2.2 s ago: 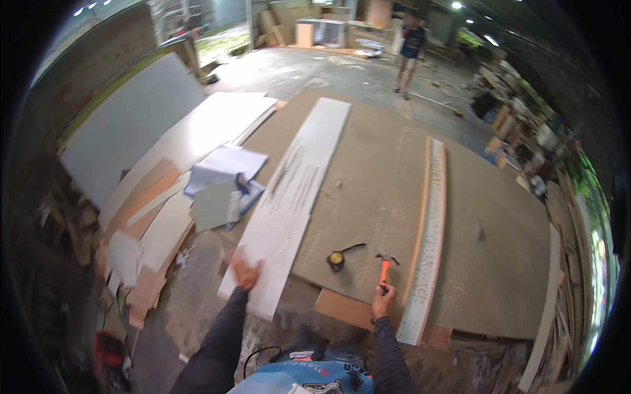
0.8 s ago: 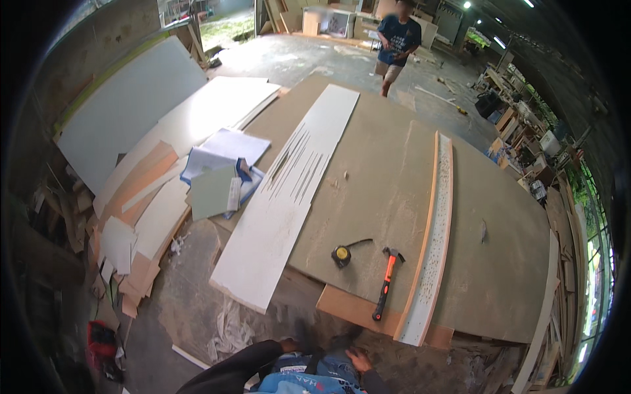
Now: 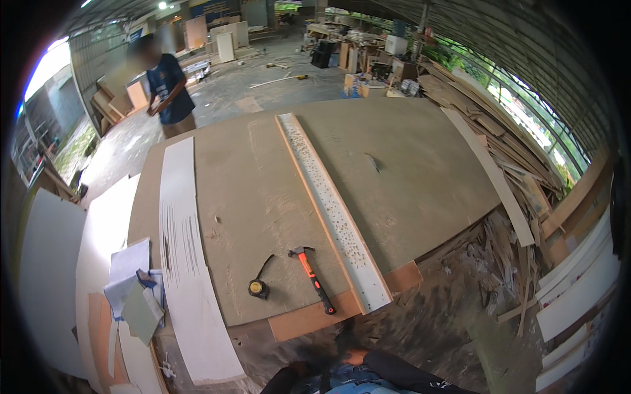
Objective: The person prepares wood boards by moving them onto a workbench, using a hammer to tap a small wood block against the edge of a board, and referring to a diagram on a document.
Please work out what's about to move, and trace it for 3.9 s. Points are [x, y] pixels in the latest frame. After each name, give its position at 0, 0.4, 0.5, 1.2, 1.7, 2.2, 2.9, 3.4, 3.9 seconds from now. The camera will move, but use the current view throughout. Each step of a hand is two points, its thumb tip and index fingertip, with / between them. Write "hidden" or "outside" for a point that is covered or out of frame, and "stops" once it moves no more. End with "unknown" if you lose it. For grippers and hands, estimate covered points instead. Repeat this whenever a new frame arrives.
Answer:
small blue lighter: hidden hidden hidden hidden hidden hidden [232, 361] [192, 346] [202, 344]
left hand: [312, 371]/[312, 367] [313, 366]/[302, 367] [317, 364]/[306, 366] [317, 364]/[310, 363] [297, 367]/[295, 365] [289, 372]/[288, 370] [237, 378]/[227, 372] [241, 392]/[237, 388] [256, 329]/[249, 321]
right hand: [341, 362]/[345, 353] [357, 359]/[362, 355] [366, 359]/[371, 356] [381, 360]/[386, 360] [370, 352]/[374, 354] [362, 342]/[366, 340] [239, 356]/[238, 351] [203, 344]/[202, 341] [288, 292]/[290, 281]

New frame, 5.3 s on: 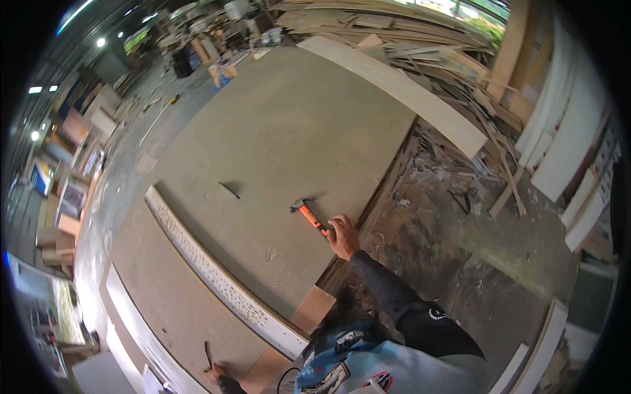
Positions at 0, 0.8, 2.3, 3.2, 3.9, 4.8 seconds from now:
black and yellow tape measure: [211, 372] [201, 314] [340, 133] [418, 110] [434, 120] [397, 113]
long beige and grey laminate strip: [399, 87] [399, 87] [410, 74] stops
left hand: [215, 363]/[204, 369] [201, 307]/[199, 310] [344, 129]/[337, 131] [423, 108]/[409, 113] [438, 134]/[422, 141] [365, 235]/[340, 242]
right hand: [334, 231]/[336, 223] [434, 245]/[443, 234] [456, 105]/[457, 105] [444, 90]/[443, 84] [435, 126]/[426, 121] [395, 114]/[397, 105]

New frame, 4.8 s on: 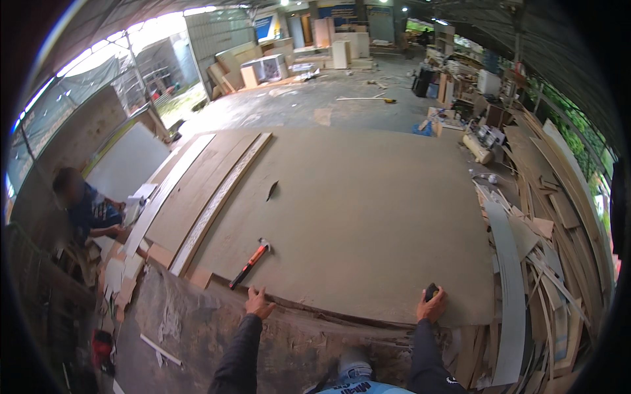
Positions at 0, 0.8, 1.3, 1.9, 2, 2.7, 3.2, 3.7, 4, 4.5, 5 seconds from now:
black and yellow tape measure: [431, 293] [437, 299] [425, 298] [394, 292] [394, 293] [378, 288] [300, 277] [303, 274] [303, 265] [234, 312] [198, 333]
left hand: [274, 306]/[262, 288] [241, 290]/[234, 282] [246, 292]/[240, 285] [245, 291]/[238, 286] [245, 291]/[238, 286] [255, 289]/[249, 285] [254, 278]/[252, 276] [275, 289]/[271, 288] [257, 316]/[256, 315] [236, 389]/[234, 388] [189, 373]/[192, 374]
right hand: [426, 291]/[440, 288] [433, 296]/[447, 294] [422, 295]/[437, 296] [392, 290]/[408, 290] [392, 291]/[408, 291] [378, 287]/[390, 280] [301, 280]/[308, 266] [306, 276]/[312, 265] [308, 272]/[316, 261] [240, 316]/[243, 303] [205, 338]/[212, 331]

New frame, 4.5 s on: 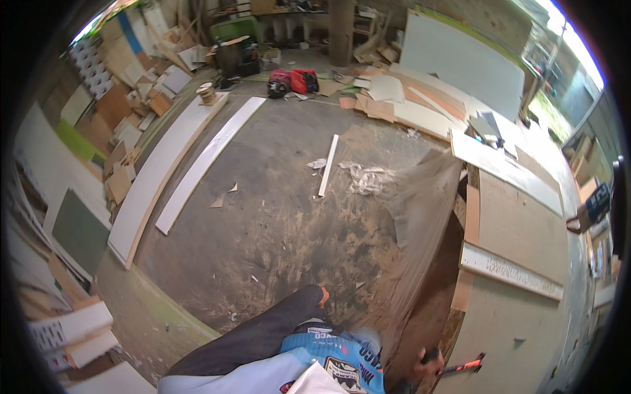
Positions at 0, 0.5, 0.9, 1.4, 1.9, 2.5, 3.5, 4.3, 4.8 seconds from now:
black and yellow tape measure: [430, 355] [399, 306] [431, 222] [420, 166] [454, 149] [484, 189] [490, 186] stops
green square laminate sample: [483, 128] [483, 128] [483, 128] [483, 128] [483, 128] [483, 128] [476, 124] [477, 128] [480, 143]
small clear plastic case: hidden hidden hidden [483, 134] [483, 134] [483, 134] [482, 135] [485, 141] [486, 157]
left hand: [316, 308]/[315, 302] [346, 305]/[344, 304] [382, 254]/[379, 251] [396, 212]/[392, 217] [414, 157]/[412, 160] [441, 129]/[438, 132] [454, 128]/[452, 131] [462, 127]/[464, 130] [465, 138]/[467, 143]
right hand: [420, 348]/[433, 349] [391, 307]/[398, 311] [422, 228]/[429, 232] [413, 173]/[420, 176] [447, 153]/[453, 163] [478, 189]/[484, 202] [470, 141]/[477, 148] [475, 149]/[482, 154] [476, 166]/[482, 175]

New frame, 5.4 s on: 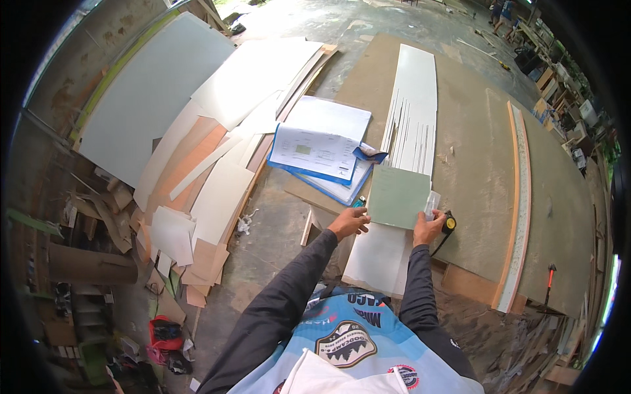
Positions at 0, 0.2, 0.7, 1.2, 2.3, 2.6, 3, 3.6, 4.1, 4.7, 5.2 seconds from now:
small clear plastic case: [432, 205] [432, 206] [411, 203] stops
left hand: [369, 217]/[369, 213] [362, 219]/[363, 217] [314, 205]/[285, 179] [330, 213]/[310, 183] [325, 217]/[307, 194] [325, 216]/[306, 193] [326, 216]/[303, 194] [325, 218]/[308, 197] stops
right hand: [422, 213]/[434, 213] [422, 215]/[434, 214] [407, 215]/[418, 212] stops

